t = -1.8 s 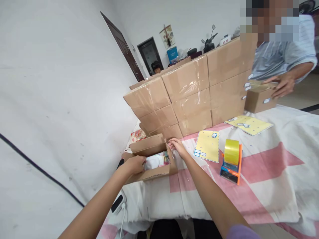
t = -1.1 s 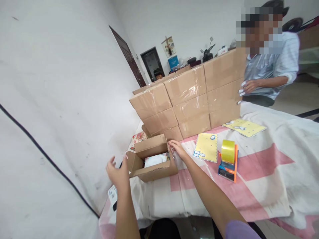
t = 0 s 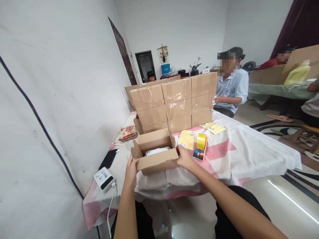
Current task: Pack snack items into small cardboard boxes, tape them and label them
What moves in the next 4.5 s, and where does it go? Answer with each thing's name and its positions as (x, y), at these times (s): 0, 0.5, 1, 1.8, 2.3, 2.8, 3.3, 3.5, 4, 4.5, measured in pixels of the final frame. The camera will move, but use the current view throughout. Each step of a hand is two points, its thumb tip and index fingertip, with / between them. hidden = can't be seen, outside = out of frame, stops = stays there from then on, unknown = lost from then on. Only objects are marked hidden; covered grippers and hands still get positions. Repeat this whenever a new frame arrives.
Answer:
orange and blue tape dispenser with yellowish roll: (200, 147) (200, 147) (200, 147) (200, 147) (200, 147) (199, 149) (201, 153) (199, 155) stops
left hand: (138, 158)/(137, 150) (150, 171)/(148, 156) (143, 156)/(138, 150) (164, 152)/(162, 147) (164, 151)/(162, 147) (162, 149)/(163, 148) (166, 151)/(168, 149) (190, 161)/(191, 161) (201, 165)/(198, 167) (204, 167)/(199, 174)
right hand: (174, 158)/(174, 152) (173, 157)/(169, 146) (174, 146)/(173, 131) (181, 146)/(180, 137) (208, 141)/(209, 140) (198, 143)/(197, 143) (204, 145)/(200, 147) (207, 144)/(201, 151) (206, 150)/(203, 157) (208, 149)/(207, 157)

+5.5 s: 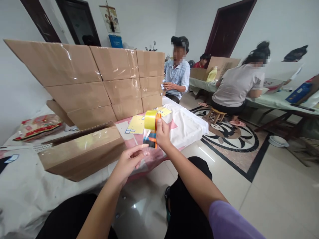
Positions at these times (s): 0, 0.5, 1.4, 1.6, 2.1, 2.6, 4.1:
orange and blue tape dispenser with yellowish roll: (151, 129) (152, 127) (148, 128) (147, 128) (153, 124) (139, 138) (145, 132)
left hand: (149, 153)/(149, 147) (151, 155)/(149, 150) (147, 160)/(147, 156) (148, 162)/(148, 158) (150, 172)/(149, 178) (133, 146)/(125, 134) (150, 160)/(149, 154)
right hand: (159, 119)/(158, 128) (161, 113)/(158, 122) (158, 114)/(156, 123) (156, 114)/(154, 122) (165, 111)/(161, 116) (152, 118)/(151, 127) (149, 121)/(149, 120)

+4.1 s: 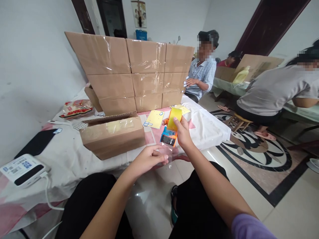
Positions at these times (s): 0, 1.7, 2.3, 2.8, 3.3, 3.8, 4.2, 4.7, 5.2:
orange and blue tape dispenser with yellowish roll: (172, 127) (171, 127) (171, 130) (160, 133) (163, 142) (161, 147) (161, 149) stops
left hand: (170, 156)/(168, 149) (167, 169)/(165, 176) (163, 171)/(160, 182) (162, 175)/(162, 166) (154, 181)/(153, 165) (160, 165)/(155, 152) (160, 167)/(156, 153) (161, 172)/(158, 155) (160, 171)/(154, 156)
right hand: (174, 117)/(172, 116) (176, 114)/(171, 118) (173, 120)/(171, 123) (160, 123)/(159, 122) (163, 130)/(160, 126) (161, 134)/(159, 132) (164, 131)/(161, 131) (165, 132)/(162, 133) (164, 133)/(161, 135)

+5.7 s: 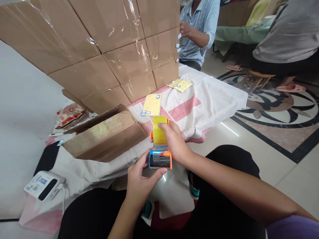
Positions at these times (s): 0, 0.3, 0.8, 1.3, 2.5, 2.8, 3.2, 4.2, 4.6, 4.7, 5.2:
orange and blue tape dispenser with yellowish roll: (160, 142) (161, 142) (162, 144) (161, 143) (166, 139) (170, 132) (171, 132) (169, 135) stops
left hand: (165, 166)/(155, 151) (164, 167)/(155, 152) (168, 170)/(157, 152) (167, 169)/(156, 151) (172, 164)/(153, 143) (172, 166)/(153, 144) (172, 162)/(156, 149) (171, 161)/(172, 163) (172, 161)/(173, 165) stops
right hand: (159, 123)/(157, 126) (159, 123)/(157, 126) (161, 125)/(159, 128) (162, 125)/(159, 128) (166, 121)/(166, 126) (169, 117)/(169, 122) (171, 115)/(171, 120) (169, 118)/(169, 124) stops

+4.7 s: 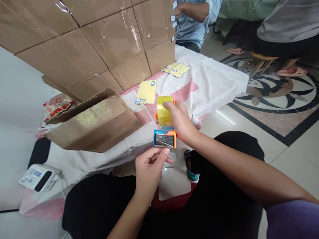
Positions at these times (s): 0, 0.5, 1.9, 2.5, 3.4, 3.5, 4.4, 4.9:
small cardboard box: (93, 122) (93, 122) (93, 122) (93, 122) (93, 122) (93, 122) (93, 130) (100, 127)
orange and blue tape dispenser with yellowish roll: (165, 121) (164, 122) (179, 102) (161, 91) hidden hidden (88, 107) (88, 107)
strip of clear tape: hidden hidden (173, 149) (138, 143) outside hidden (62, 123) (73, 116)
left hand: (167, 148)/(169, 152) (168, 147)/(169, 152) (170, 147)/(171, 151) (125, 139)/(123, 131) (8, 130)/(21, 125) (33, 118)/(32, 109) (57, 129)/(63, 117) (61, 128)/(64, 115)
right hand: (163, 103)/(165, 108) (162, 104)/(165, 110) (179, 66)/(173, 79) (160, 81)/(166, 78) outside unknown

